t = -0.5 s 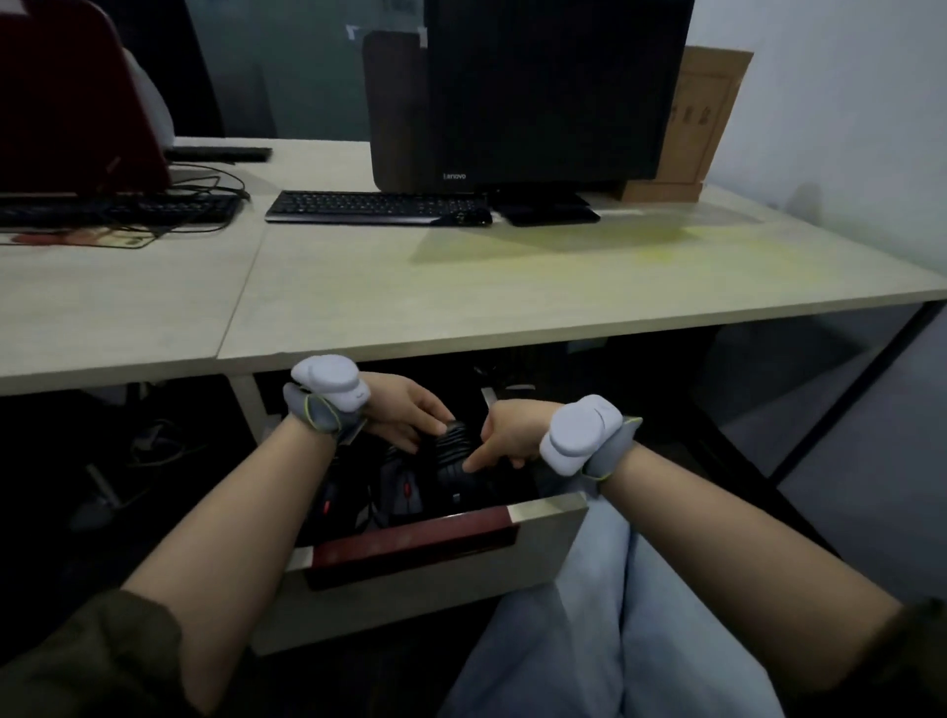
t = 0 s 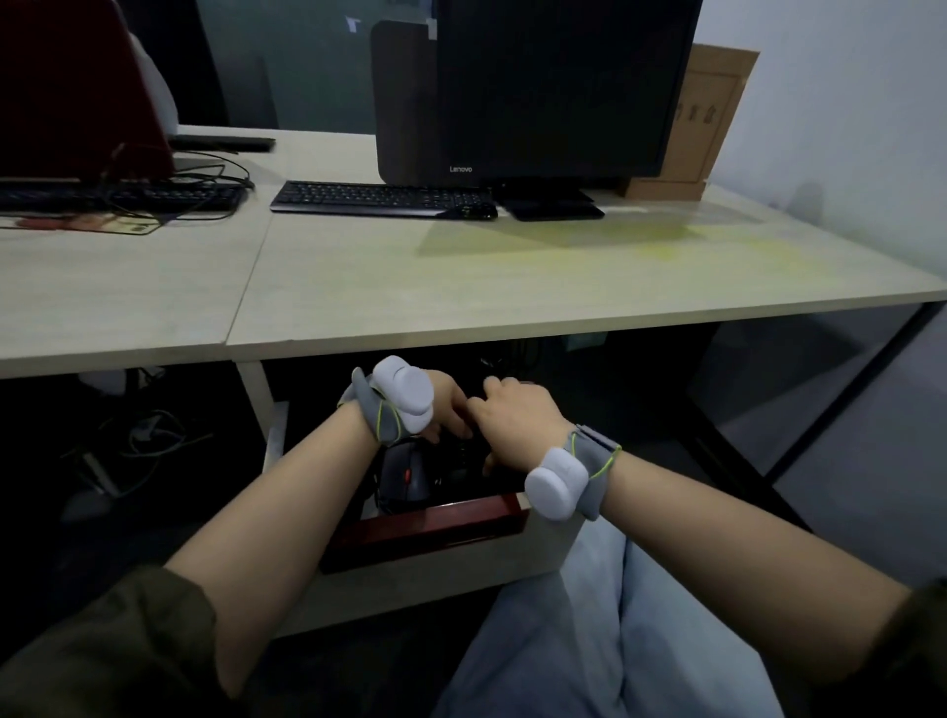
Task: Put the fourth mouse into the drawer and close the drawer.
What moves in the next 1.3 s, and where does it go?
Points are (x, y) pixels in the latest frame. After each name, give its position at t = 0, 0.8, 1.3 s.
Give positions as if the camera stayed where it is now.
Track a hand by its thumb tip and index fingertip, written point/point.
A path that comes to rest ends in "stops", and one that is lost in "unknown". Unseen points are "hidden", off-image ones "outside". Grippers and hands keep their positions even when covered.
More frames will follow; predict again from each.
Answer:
light wooden drawer with red handle: (422, 543) (425, 535) (399, 440)
left hand: (473, 430)/(463, 428) (472, 431)/(463, 434) (439, 401)/(437, 359)
right hand: (483, 448)/(481, 410) (519, 527)/(515, 490) (480, 400)/(469, 351)

